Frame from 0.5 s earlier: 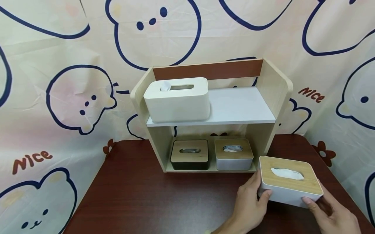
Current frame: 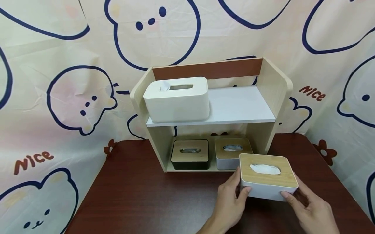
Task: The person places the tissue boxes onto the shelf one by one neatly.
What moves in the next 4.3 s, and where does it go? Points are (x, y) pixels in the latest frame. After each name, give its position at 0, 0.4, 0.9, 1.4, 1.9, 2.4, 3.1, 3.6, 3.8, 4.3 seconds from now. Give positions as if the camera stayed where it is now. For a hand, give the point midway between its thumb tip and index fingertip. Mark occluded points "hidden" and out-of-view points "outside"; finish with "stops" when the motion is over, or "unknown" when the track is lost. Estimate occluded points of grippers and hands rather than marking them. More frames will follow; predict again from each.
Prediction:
white tissue box with bamboo lid: (267, 177) (248, 171) (235, 165) (235, 159) (239, 147) (244, 134) (246, 110) (244, 99) (243, 97) (243, 95)
left hand: (242, 174) (224, 171) (211, 166) (209, 160) (212, 148) (214, 132) (216, 110) (217, 99) (215, 97) (216, 95)
right hand: (284, 180) (264, 175) (251, 169) (253, 163) (258, 150) (266, 135) (269, 110) (263, 98) (261, 95) (261, 92)

